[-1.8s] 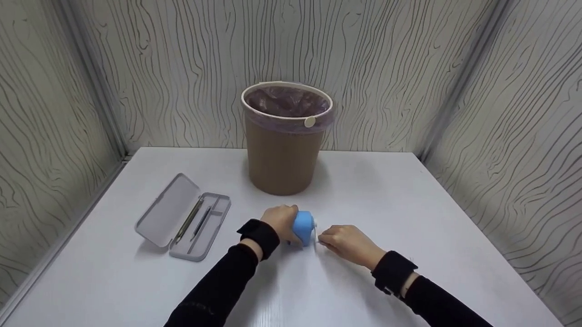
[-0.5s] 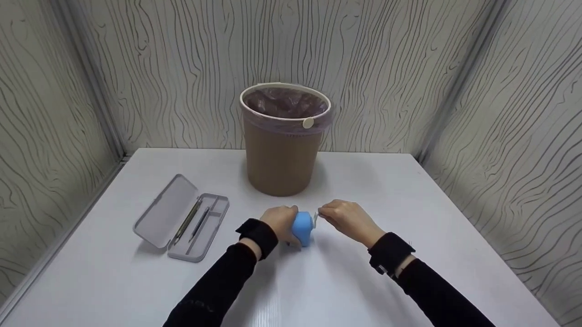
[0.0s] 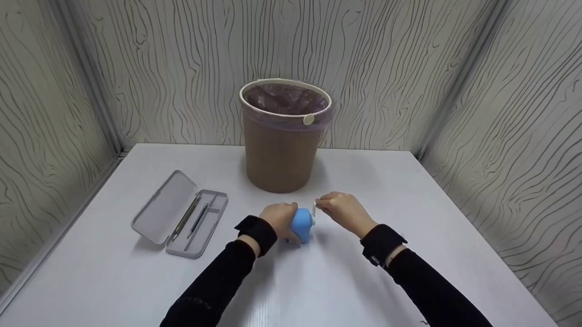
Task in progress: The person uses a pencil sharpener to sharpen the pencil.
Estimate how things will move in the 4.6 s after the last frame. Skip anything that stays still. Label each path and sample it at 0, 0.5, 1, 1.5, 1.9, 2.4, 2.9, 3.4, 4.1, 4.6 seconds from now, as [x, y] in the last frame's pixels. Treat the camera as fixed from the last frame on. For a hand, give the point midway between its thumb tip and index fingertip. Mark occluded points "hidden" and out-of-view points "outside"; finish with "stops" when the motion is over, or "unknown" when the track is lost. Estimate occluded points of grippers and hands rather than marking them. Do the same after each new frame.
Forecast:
right hand: [325, 214] [322, 212] [320, 221] [324, 234] [322, 237] [324, 243] [324, 247] [329, 247] [330, 238] [329, 223]

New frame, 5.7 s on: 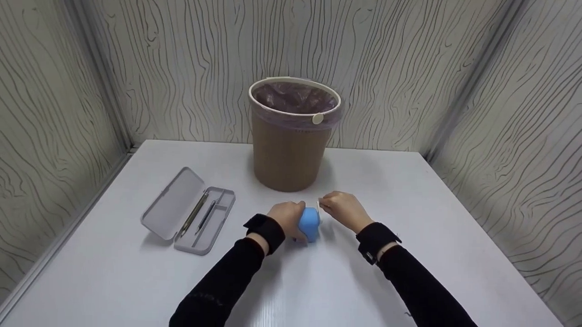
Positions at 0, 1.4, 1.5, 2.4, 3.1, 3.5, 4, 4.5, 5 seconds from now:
right hand: [328, 212] [330, 241] [331, 244] [338, 247] [340, 238] [338, 221] [331, 213] [329, 214] [328, 219]

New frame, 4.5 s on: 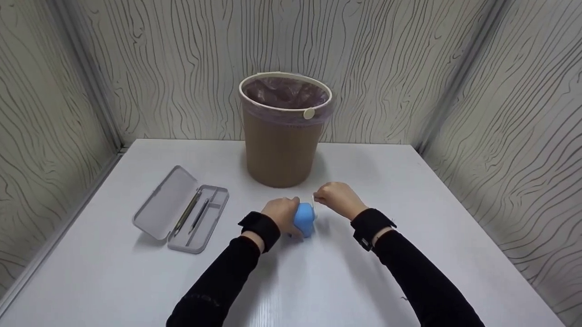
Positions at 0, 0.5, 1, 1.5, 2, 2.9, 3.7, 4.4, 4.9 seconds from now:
right hand: [323, 208] [322, 214] [324, 225] [324, 235] [328, 242] [333, 242] [333, 220] [324, 206] [324, 207]

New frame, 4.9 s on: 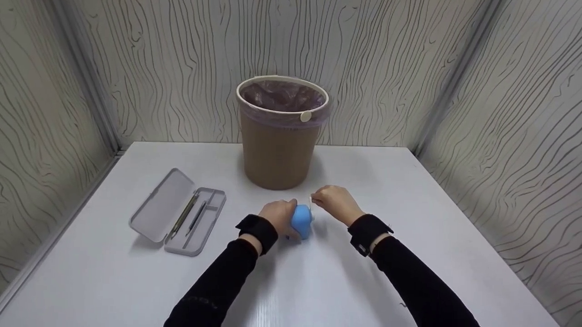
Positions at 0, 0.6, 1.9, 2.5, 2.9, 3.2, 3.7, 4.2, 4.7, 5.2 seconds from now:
right hand: [321, 209] [321, 211] [323, 239] [328, 246] [332, 239] [332, 234] [327, 215] [323, 209] [322, 213] [323, 228]

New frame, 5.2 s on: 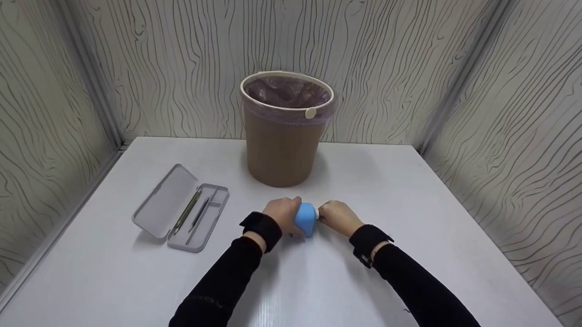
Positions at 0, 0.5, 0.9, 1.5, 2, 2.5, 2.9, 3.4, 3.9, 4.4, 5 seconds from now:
right hand: [326, 226] [327, 236] [328, 242] [333, 239] [334, 224] [331, 213] [326, 209] [323, 216] [327, 231] [327, 237] [333, 243]

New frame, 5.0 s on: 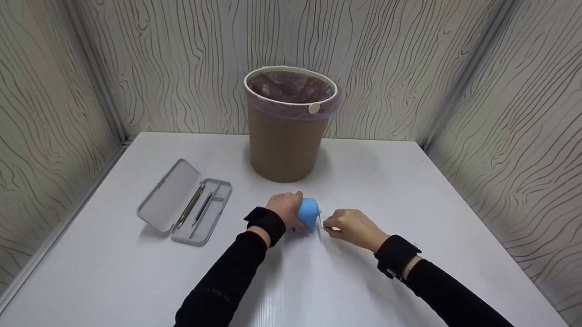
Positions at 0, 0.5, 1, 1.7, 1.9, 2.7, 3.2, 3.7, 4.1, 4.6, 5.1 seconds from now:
right hand: [335, 238] [337, 222] [336, 212] [329, 204] [328, 207] [328, 221] [329, 233] [335, 239] [338, 233] [338, 219] [336, 209]

